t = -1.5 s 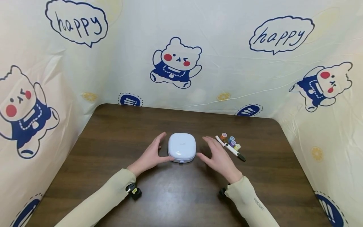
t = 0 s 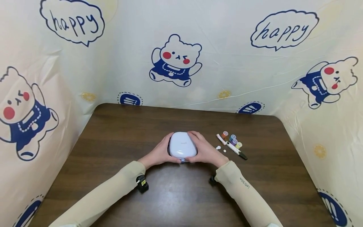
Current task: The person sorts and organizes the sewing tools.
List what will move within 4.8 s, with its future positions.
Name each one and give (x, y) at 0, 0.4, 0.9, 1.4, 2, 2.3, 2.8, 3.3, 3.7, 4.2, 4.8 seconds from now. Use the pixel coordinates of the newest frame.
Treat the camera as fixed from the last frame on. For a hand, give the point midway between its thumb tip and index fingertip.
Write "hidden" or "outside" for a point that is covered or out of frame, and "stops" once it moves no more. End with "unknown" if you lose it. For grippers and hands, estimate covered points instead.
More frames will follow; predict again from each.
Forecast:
right hand: (181, 145) (181, 145) (182, 144) (182, 145) (186, 140) (188, 135) (192, 127) (194, 122) stops

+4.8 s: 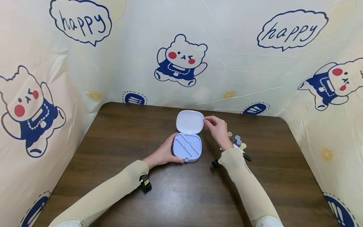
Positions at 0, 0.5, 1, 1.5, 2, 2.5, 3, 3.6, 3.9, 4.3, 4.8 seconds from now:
right hand: (198, 120) (198, 120) (199, 125) (198, 135) (192, 144) (188, 149) stops

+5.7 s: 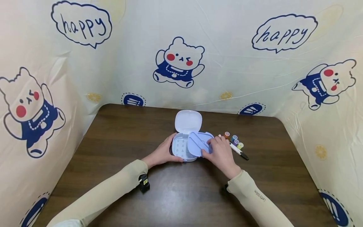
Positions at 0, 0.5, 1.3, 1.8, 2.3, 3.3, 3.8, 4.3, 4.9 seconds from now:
lavender plastic insert tray: (200, 144) (212, 144) (232, 142) (244, 141) (252, 140) (260, 144) stops
right hand: (200, 148) (211, 148) (232, 148) (244, 147) (251, 145) (259, 149) stops

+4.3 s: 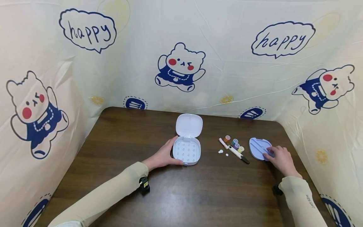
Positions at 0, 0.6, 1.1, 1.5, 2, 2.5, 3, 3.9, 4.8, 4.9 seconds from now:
yellow thread spool: (240, 150) (240, 150) (240, 150) (240, 150) (240, 150) (241, 150) (241, 150) (238, 149) (227, 146) (226, 146)
right hand: (261, 153) (261, 152) (254, 147) (243, 146) (238, 149) (238, 150) (238, 150) (235, 149) (224, 147) (223, 147)

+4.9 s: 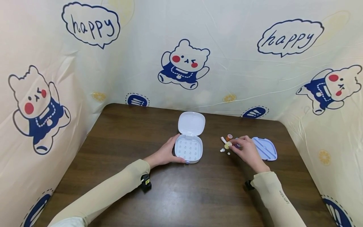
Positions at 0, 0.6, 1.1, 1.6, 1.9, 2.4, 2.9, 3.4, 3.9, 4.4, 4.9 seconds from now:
yellow thread spool: (228, 145) (222, 142) (217, 141) (210, 140) (206, 140) (202, 139) (198, 141) (197, 141) stops
right hand: (225, 146) (218, 142) (214, 141) (206, 141) (203, 140) (198, 140) (194, 141) (193, 142) stops

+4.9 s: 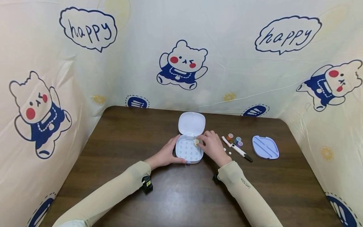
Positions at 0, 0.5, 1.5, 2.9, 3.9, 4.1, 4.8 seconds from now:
right hand: (192, 142) (192, 142) (208, 142) (234, 142) (236, 144) stops

